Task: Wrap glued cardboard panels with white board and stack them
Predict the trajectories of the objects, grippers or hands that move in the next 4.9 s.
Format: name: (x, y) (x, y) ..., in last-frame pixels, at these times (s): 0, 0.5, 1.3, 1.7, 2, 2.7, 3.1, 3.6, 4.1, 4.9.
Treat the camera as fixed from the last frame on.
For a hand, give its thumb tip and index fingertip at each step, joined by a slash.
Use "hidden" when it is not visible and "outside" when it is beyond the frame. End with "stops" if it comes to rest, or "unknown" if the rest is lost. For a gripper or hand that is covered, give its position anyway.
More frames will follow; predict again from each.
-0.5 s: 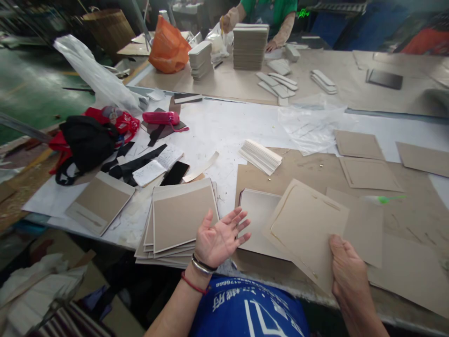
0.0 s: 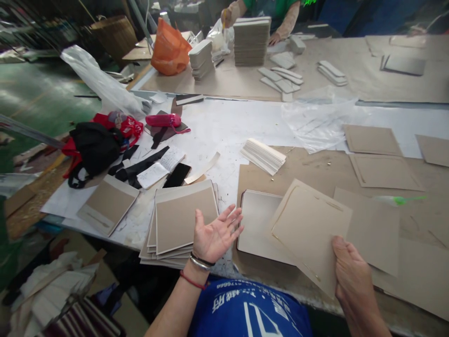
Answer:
brown cardboard panel: (311, 232) (306, 225) (283, 194) (293, 232) (284, 238) (274, 229) stops
left hand: (200, 208)/(234, 206) (235, 208)/(254, 212) (239, 230)/(248, 215) (231, 248)/(250, 238) (240, 257)/(240, 231) (244, 229)/(243, 235) stops
right hand: (334, 237)/(330, 242) (331, 230)/(327, 236) (360, 220)/(337, 226) (350, 240)/(357, 259) (337, 262)/(342, 277) (309, 245)/(313, 254) stops

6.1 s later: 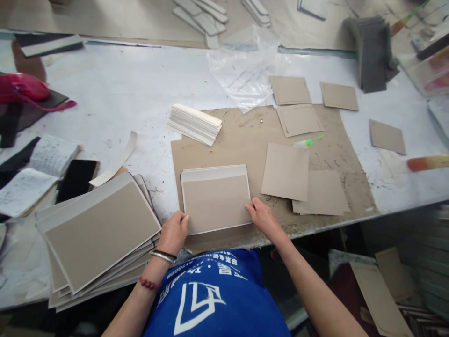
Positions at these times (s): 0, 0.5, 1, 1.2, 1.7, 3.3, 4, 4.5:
left hand: (187, 217)/(187, 222) (187, 217)/(187, 221) (187, 218)/(187, 221) (187, 218)/(187, 215) (187, 221)/(206, 206) (189, 222)/(190, 206) (186, 222)/(183, 212) (185, 216)/(182, 209)
right hand: (248, 206)/(252, 211) (247, 206)/(250, 210) (247, 206)/(250, 211) (247, 206)/(250, 210) (247, 206)/(251, 211) (252, 203)/(248, 195) (257, 203)/(248, 195) (245, 214)/(241, 201)

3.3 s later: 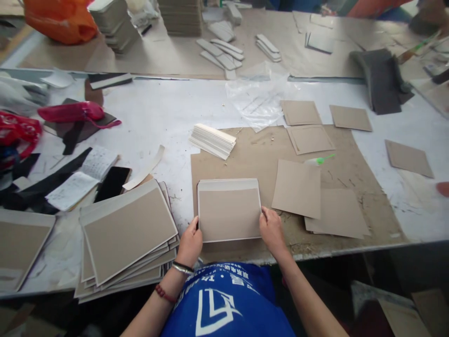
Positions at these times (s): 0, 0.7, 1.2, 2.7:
brown cardboard panel: (229, 214) (229, 213) (228, 216) (218, 215)
white board: (229, 210) (229, 210) (227, 212) (217, 211)
left hand: (203, 230)/(204, 215) (201, 228)/(198, 219) (202, 222)/(198, 216) (186, 228)/(186, 220)
right hand: (263, 216)/(259, 209) (268, 216)/(259, 207) (257, 224)/(252, 212) (255, 245)/(246, 210)

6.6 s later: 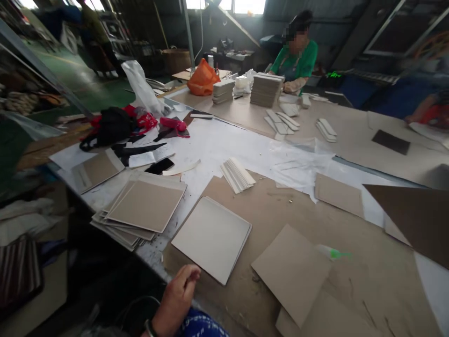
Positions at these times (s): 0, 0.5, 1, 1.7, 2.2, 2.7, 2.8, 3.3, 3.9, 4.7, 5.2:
brown cardboard panel: (270, 238) (209, 249) (203, 239) stops
left hand: (193, 278)/(199, 278) (169, 252)/(171, 239) (166, 250)/(172, 238) (168, 248)/(175, 239) (171, 246)/(178, 239) (173, 245)/(178, 240) (173, 245)/(178, 239) (172, 246)/(180, 240) (175, 248)/(181, 242) (175, 247)/(180, 241) (174, 246)/(180, 239)

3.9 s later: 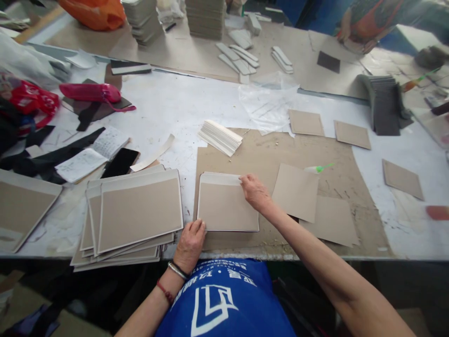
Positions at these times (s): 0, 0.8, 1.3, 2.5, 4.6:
left hand: (206, 232)/(208, 224) (206, 231)/(208, 224) (206, 231)/(206, 222) (194, 227)/(199, 215) (210, 227)/(208, 217)
right hand: (241, 184)/(237, 181) (260, 221)/(261, 226) (259, 219)/(259, 225) (259, 219)/(259, 225) (251, 215)/(253, 220)

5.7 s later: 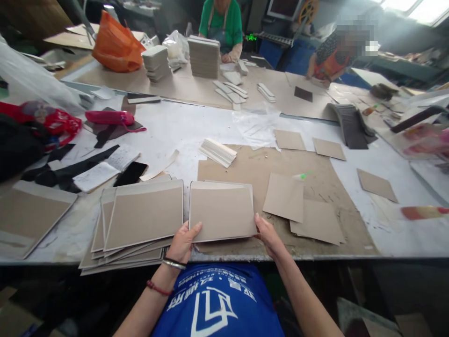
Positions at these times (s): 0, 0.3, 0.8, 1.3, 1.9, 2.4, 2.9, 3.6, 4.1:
left hand: (205, 224)/(202, 219) (208, 217)/(206, 214) (208, 217)/(206, 216) (197, 231)/(196, 222) (198, 232)/(198, 221) (198, 231)/(198, 221) (200, 232)/(197, 223) (202, 232)/(199, 227) (201, 232)/(199, 227)
right hand: (255, 215)/(249, 220) (253, 216)/(251, 220) (248, 210)/(249, 206) (244, 225)/(244, 213) (246, 231)/(243, 220) (246, 231)/(243, 221) (232, 195)/(231, 193) (227, 189)/(232, 190) (226, 188)/(231, 190)

